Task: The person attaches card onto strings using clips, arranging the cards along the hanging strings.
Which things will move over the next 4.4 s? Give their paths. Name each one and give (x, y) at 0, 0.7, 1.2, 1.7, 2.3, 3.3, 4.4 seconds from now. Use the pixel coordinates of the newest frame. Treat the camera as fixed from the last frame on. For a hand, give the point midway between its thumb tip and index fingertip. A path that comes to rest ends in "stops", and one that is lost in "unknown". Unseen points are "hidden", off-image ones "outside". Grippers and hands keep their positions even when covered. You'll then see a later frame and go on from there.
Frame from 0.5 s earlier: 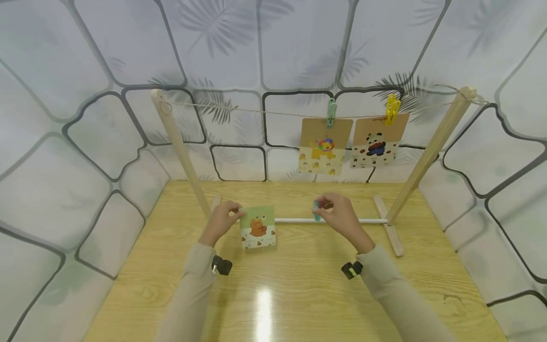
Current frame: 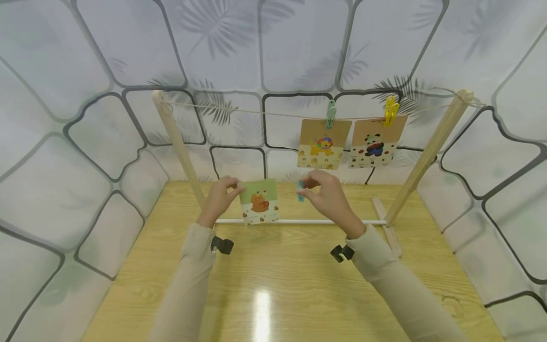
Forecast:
green card with orange bear: (259, 201) (258, 166) (257, 156) (257, 150) (257, 144) stops
blue clothespin: (301, 192) (282, 145) (269, 112) (261, 99) (255, 107) (254, 113) (254, 111)
left hand: (243, 188) (242, 153) (239, 142) (237, 135) (237, 129) stops
right hand: (298, 188) (280, 139) (268, 102) (259, 90) (252, 95) (250, 102) (250, 103)

